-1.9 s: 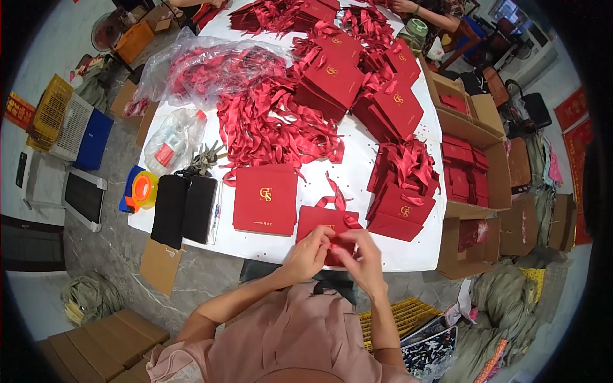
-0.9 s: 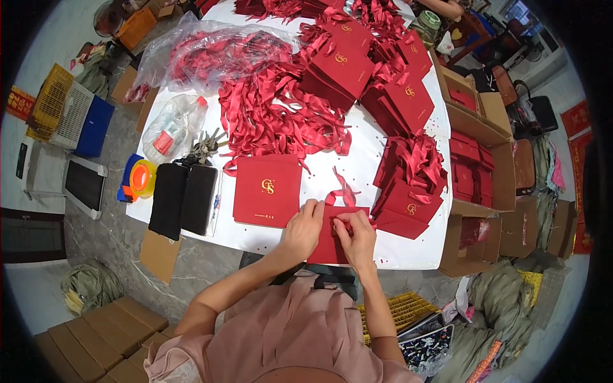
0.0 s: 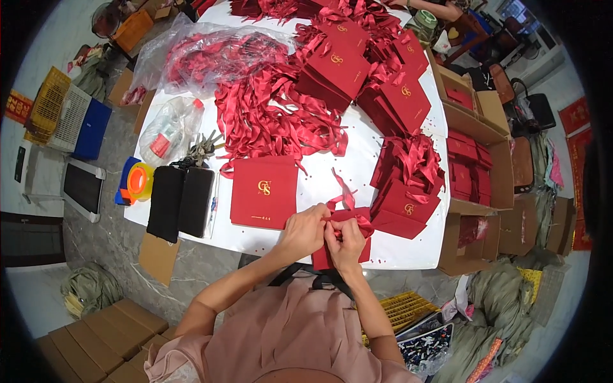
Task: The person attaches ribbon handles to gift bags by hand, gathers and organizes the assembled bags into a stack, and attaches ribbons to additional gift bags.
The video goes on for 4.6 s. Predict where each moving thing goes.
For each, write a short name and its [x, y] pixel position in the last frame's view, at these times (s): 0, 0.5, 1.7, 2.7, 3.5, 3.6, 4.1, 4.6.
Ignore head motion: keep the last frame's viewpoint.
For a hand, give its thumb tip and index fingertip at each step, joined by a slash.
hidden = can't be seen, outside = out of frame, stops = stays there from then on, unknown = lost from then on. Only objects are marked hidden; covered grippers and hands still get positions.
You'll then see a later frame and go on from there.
red gift bag with gold logo: [340, 238] [338, 243] [334, 253] [330, 248] [331, 244] [331, 243] [410, 217] [404, 210]
red satin ribbon: [356, 224] [338, 241] [344, 249] [342, 245] [348, 213] [347, 212] [419, 200] [412, 193]
left hand: [322, 221]/[324, 213] [330, 228]/[327, 219] [329, 217]/[322, 208] [335, 215]/[334, 206] [325, 236]/[320, 198] [325, 230]/[317, 192] [394, 217]/[388, 174] [382, 220]/[381, 185]
right hand: [328, 227]/[334, 224] [343, 219]/[345, 216] [355, 203]/[361, 205] [343, 209]/[344, 211] [371, 173]/[371, 174] [375, 175]/[376, 170] [411, 227]/[429, 216] [410, 223]/[426, 216]

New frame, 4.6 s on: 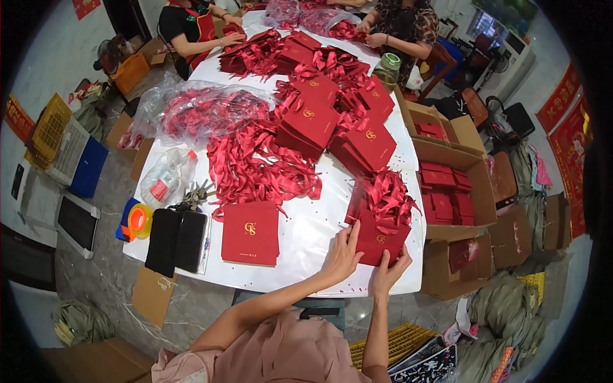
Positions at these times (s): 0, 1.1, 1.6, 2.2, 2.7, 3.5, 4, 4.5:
red gift bag with gold logo: [250, 233] [269, 251] [298, 280] [299, 284] [302, 285] [302, 284] [298, 284] [297, 283]
red satin ribbon: hidden [316, 204] [337, 250] [336, 238] [339, 249] stops
left hand: [361, 253]/[355, 221] [286, 246]/[275, 221] [316, 274]/[311, 253] [307, 272]/[308, 259] [310, 270]/[313, 261] [310, 270]/[313, 265] [312, 281]/[318, 277] [315, 283]/[316, 281]
right hand: [388, 253]/[403, 245] [319, 222]/[319, 217] [339, 275]/[340, 270] [329, 261]/[332, 262] [319, 273]/[324, 275] [318, 270]/[322, 271] [325, 275]/[324, 271] [322, 269]/[320, 269]

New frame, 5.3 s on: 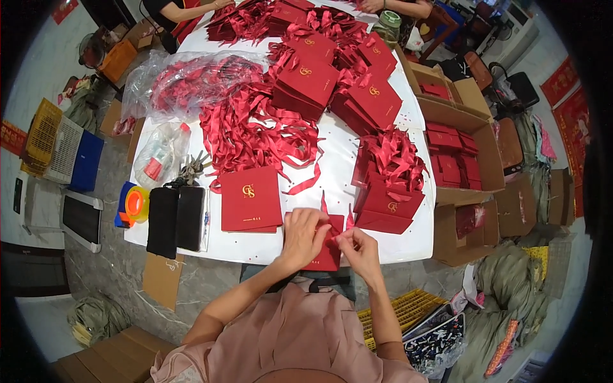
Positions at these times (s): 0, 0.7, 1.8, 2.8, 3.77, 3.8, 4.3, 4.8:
red gift bag with gold logo: [314, 242] [314, 240] [316, 243] [319, 245] [317, 258] stops
red satin ribbon: [349, 222] [327, 242] [340, 222] [328, 213] [331, 249] stops
left hand: [327, 228]/[324, 220] [303, 256]/[305, 255] [298, 227]/[300, 219] [309, 229]/[304, 222] [311, 232]/[309, 228] [311, 231]/[309, 227] [315, 217]/[314, 212] [316, 215]/[315, 213]
right hand: [337, 240]/[337, 242] [350, 225]/[356, 224] [312, 229]/[317, 228] [324, 221]/[325, 219] [325, 203]/[328, 203] [326, 203]/[330, 204] [326, 215]/[331, 215] [326, 213]/[328, 213]

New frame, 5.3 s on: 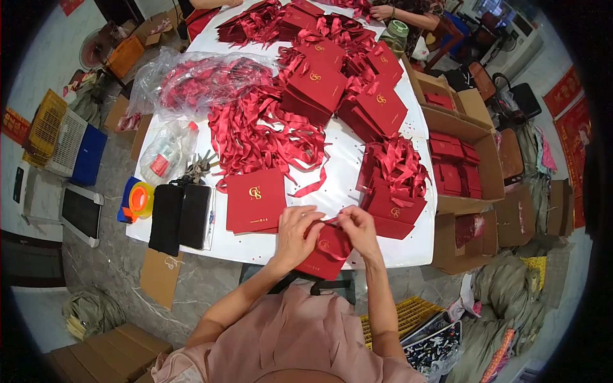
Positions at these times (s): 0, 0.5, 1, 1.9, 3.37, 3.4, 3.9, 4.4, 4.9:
red gift bag with gold logo: [321, 250] [308, 236] [278, 257] [314, 248] [318, 250] stops
red satin ribbon: [335, 249] [334, 228] [310, 216] [317, 200] [315, 202] [315, 202] [317, 204] [315, 203] [319, 212]
red satin ribbon: [314, 186] [314, 186] [315, 186] [346, 200] [339, 196] [339, 196] [341, 198] [342, 201] [346, 250]
left hand: [318, 223]/[318, 212] [307, 260]/[299, 224] [276, 268]/[271, 252] [333, 278]/[332, 245] [323, 236]/[329, 227] [323, 236]/[329, 228] [327, 240]/[330, 233] [329, 240]/[328, 236] [327, 242]/[324, 237]
right hand: [340, 215]/[338, 217] [352, 194]/[349, 200] [322, 188]/[319, 187] [356, 237]/[357, 234] [333, 232]/[341, 227] [333, 233]/[341, 227] [341, 228]/[345, 229] [331, 230]/[336, 232] [354, 213]/[356, 217]

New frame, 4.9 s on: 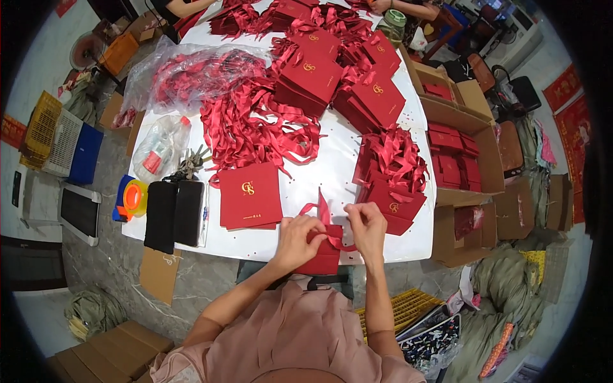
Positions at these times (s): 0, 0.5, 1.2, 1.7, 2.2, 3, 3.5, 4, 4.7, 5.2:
red gift bag with gold logo: [313, 249] [313, 243] [318, 242] [317, 241] [316, 241] [323, 238] [322, 238] [320, 238] [319, 238] [325, 238]
red satin ribbon: [316, 206] [311, 201] [317, 194] [315, 195] [315, 195] [321, 190] stops
red satin ribbon: [343, 245] [342, 235] [362, 227] [336, 226] [330, 238] [344, 220] [325, 223] [346, 223] [347, 222] [347, 217]
left hand: [325, 237]/[321, 232] [321, 229]/[316, 223] [331, 221]/[331, 214] [325, 222]/[331, 225] [314, 236]/[314, 229] [305, 226]/[304, 211] [304, 223]/[306, 214] [307, 219]/[309, 215] [310, 221]/[312, 216] [313, 221]/[311, 210]
right hand: [352, 207]/[354, 212] [353, 240]/[342, 249] [370, 231]/[369, 237] [328, 248]/[330, 241] [333, 223]/[335, 220] [317, 225]/[323, 226] [314, 224]/[319, 225] [310, 225]/[316, 224] [312, 222]/[315, 224] [325, 217]/[326, 216]

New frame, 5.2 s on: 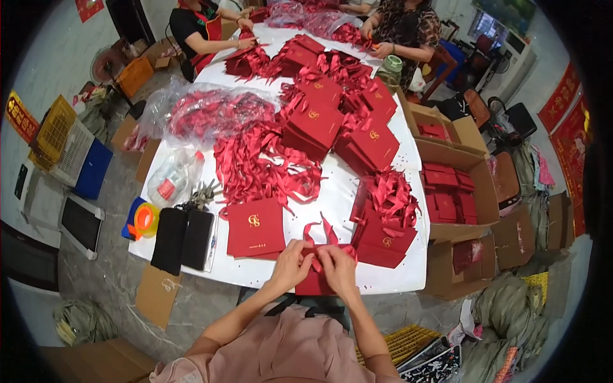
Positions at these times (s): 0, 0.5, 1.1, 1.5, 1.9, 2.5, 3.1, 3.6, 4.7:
red gift bag with gold logo: [323, 271] [317, 280] [318, 283] [316, 285] [314, 285] [317, 282] [322, 275] [327, 256] [384, 240]
red satin ribbon: [319, 227] [313, 236] [318, 240] [320, 235] [321, 234] [324, 230] [315, 242] [313, 212] hidden
red satin ribbon: [343, 252] [332, 280] [330, 282] [326, 283] [325, 283] [327, 279] [333, 259] [335, 234] [393, 226]
left hand: [312, 255]/[310, 246] [314, 261]/[314, 256] [312, 262]/[311, 257] [319, 251]/[315, 243] [319, 248]/[314, 242] [322, 247]/[322, 241] [316, 276]/[308, 248] [317, 254]/[310, 231] [364, 253]/[359, 221]
right hand: [323, 251]/[324, 251] [318, 255]/[317, 255] [332, 233]/[335, 235] [334, 248]/[342, 250] [333, 247]/[339, 247] [330, 244]/[332, 242] [351, 227]/[350, 227] [361, 233]/[373, 217] [374, 249]/[414, 234]

